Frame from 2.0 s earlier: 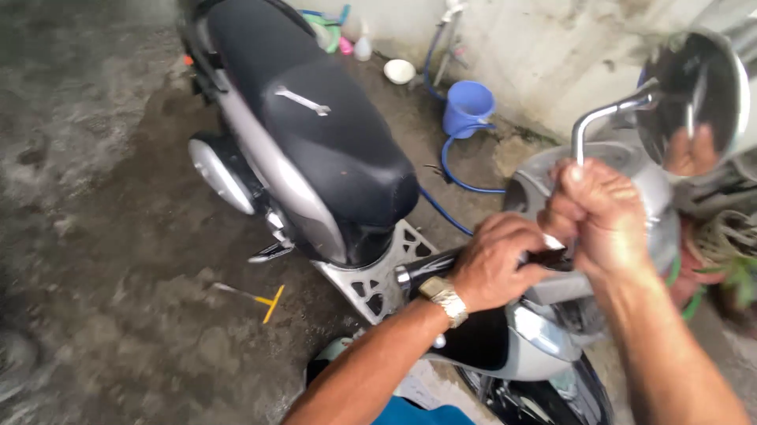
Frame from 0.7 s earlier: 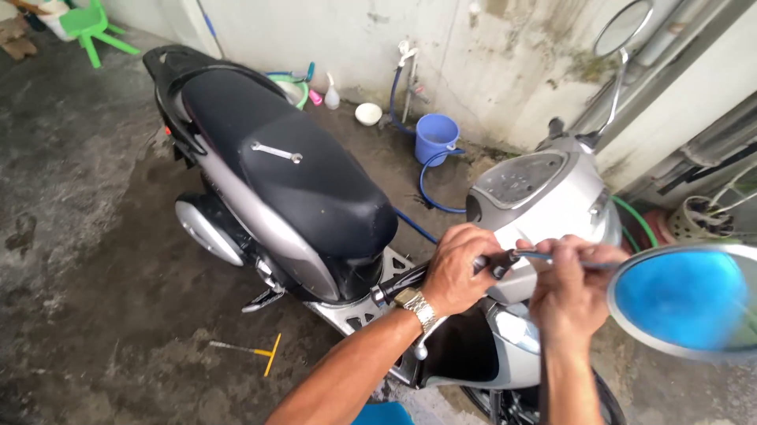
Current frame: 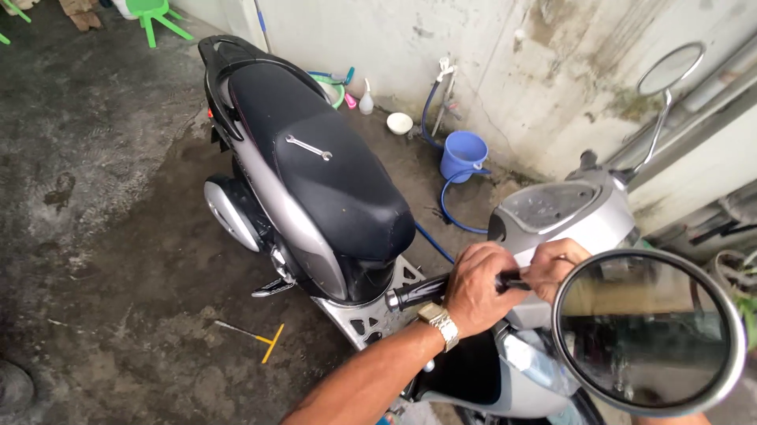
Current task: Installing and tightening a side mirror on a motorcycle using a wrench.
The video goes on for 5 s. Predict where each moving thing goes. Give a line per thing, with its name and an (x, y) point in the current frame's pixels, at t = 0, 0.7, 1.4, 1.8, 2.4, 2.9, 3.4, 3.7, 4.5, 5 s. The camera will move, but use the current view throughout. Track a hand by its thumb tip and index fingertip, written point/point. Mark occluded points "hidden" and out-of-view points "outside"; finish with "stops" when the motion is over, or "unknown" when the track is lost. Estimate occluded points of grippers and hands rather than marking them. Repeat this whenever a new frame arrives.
round chrome side mirror with stem: (645, 331) (606, 296) (618, 151) (666, 176) (716, 341) (607, 280) (619, 154) (651, 230) (653, 341) (578, 147)
left hand: (527, 285)/(511, 273) (520, 297)/(515, 259) (507, 297)/(508, 248) (511, 293)/(506, 249) (521, 292)/(506, 242) (512, 297)/(509, 243) (509, 298)/(510, 247) (509, 300)/(507, 246) (502, 304)/(513, 255) (510, 299)/(508, 245)
right hand: (575, 275)/(592, 281) (552, 294)/(540, 279) (529, 276)/(537, 269) (548, 276)/(541, 246) (546, 272)/(575, 282) (564, 286)/(548, 269) (533, 278)/(527, 255) (541, 273)/(555, 269) (526, 278)/(527, 283) (515, 276)/(543, 260)

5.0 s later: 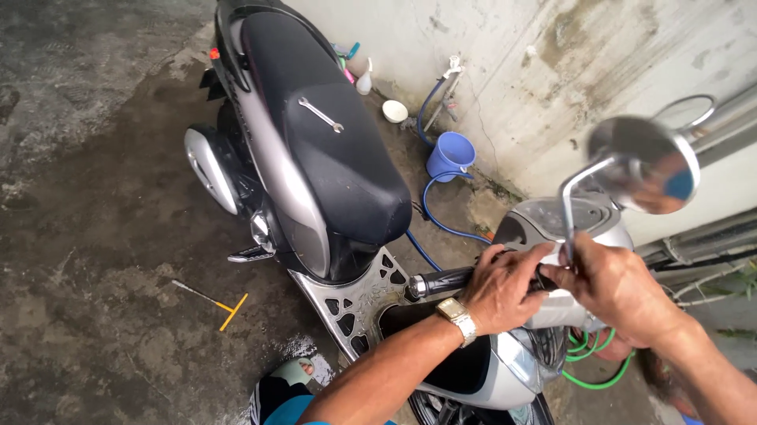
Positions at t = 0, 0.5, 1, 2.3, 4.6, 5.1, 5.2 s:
round chrome side mirror with stem: (639, 165) (668, 174) (726, 340) (732, 348) (681, 174) hidden hidden
left hand: (543, 296)/(552, 246) (542, 293)/(545, 248) (552, 296)/(553, 248) (562, 301)/(553, 262) (590, 293)/(580, 267) (576, 278)/(569, 267) (579, 281)/(577, 271)
right hand: (548, 275)/(578, 265) (567, 265)/(565, 253) (592, 277)/(613, 285) (589, 286)/(606, 289) (687, 202)/(673, 139) unknown

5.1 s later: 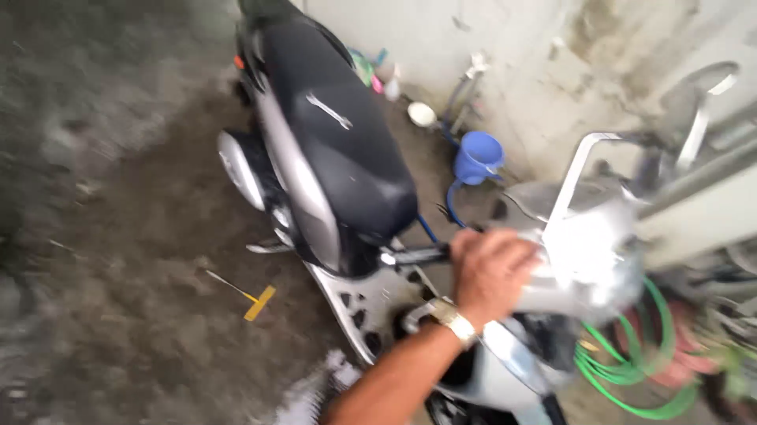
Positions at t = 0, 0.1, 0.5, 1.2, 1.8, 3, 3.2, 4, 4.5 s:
round chrome side mirror with stem: hidden hidden hidden (692, 148) (728, 203) (541, 245) (502, 164) (676, 149) (684, 306)
left hand: (541, 257)/(536, 247) (545, 261)/(545, 250) (546, 270)/(545, 258) (579, 259)/(565, 221) (570, 264)/(572, 238) (528, 269)/(525, 263) (524, 266)/(518, 263) (540, 267)/(532, 250) (544, 270)/(540, 260)

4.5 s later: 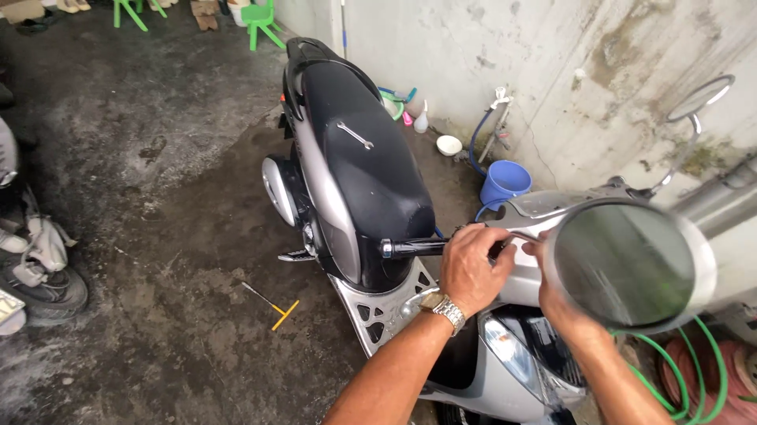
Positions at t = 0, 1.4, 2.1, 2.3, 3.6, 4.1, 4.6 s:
round chrome side mirror with stem: (627, 264) (547, 244) (478, 183) (485, 123) (499, 175) (501, 117) (541, 112)
right hand: (542, 236)/(529, 251) (512, 249)/(527, 248) (497, 255)/(484, 254) (457, 200)/(472, 225) (508, 247)/(503, 229) (493, 234)/(500, 226) (485, 188)/(486, 155)

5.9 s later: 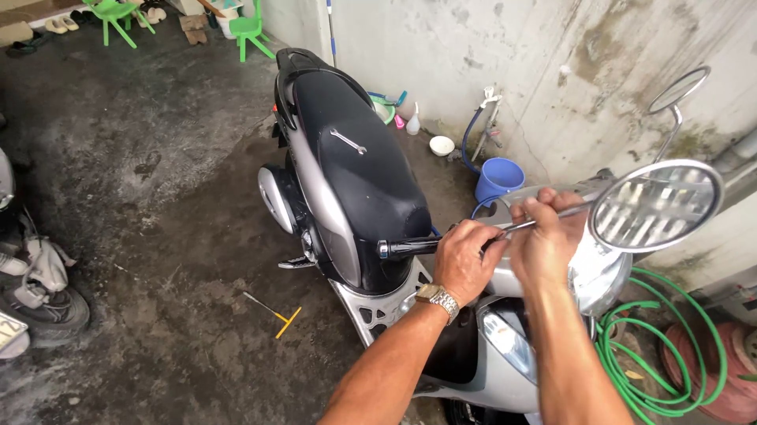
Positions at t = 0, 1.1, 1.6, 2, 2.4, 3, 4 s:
round chrome side mirror with stem: (653, 207) (519, 212) (545, 116) (553, 118) (540, 121) (586, 128) (614, 269)
right hand: (527, 201)/(561, 204) (515, 241)/(519, 234) (497, 237)/(510, 215) (508, 239)/(512, 220) (510, 241)/(515, 224) (502, 240)/(528, 214) (523, 236)/(551, 253)

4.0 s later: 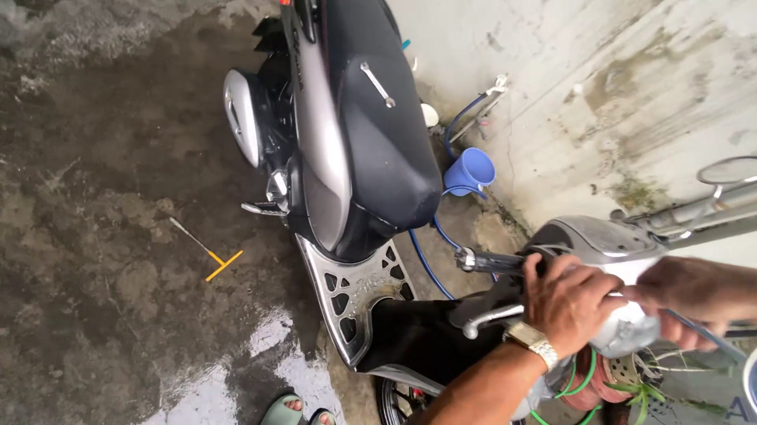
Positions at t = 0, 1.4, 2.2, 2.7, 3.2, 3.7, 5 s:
round chrome side mirror with stem: (743, 360) (692, 320) (675, 299) (673, 306) (677, 310) hidden (740, 168)
left hand: (623, 301)/(612, 288) (605, 297)/(595, 267) (617, 317)/(606, 266) unknown
right hand: (622, 285)/(654, 314) (612, 298)/(611, 272) (620, 276)/(645, 273) (596, 300)/(596, 273) (601, 290)/(623, 287) (718, 320)/(680, 292) (596, 277)/(611, 300)

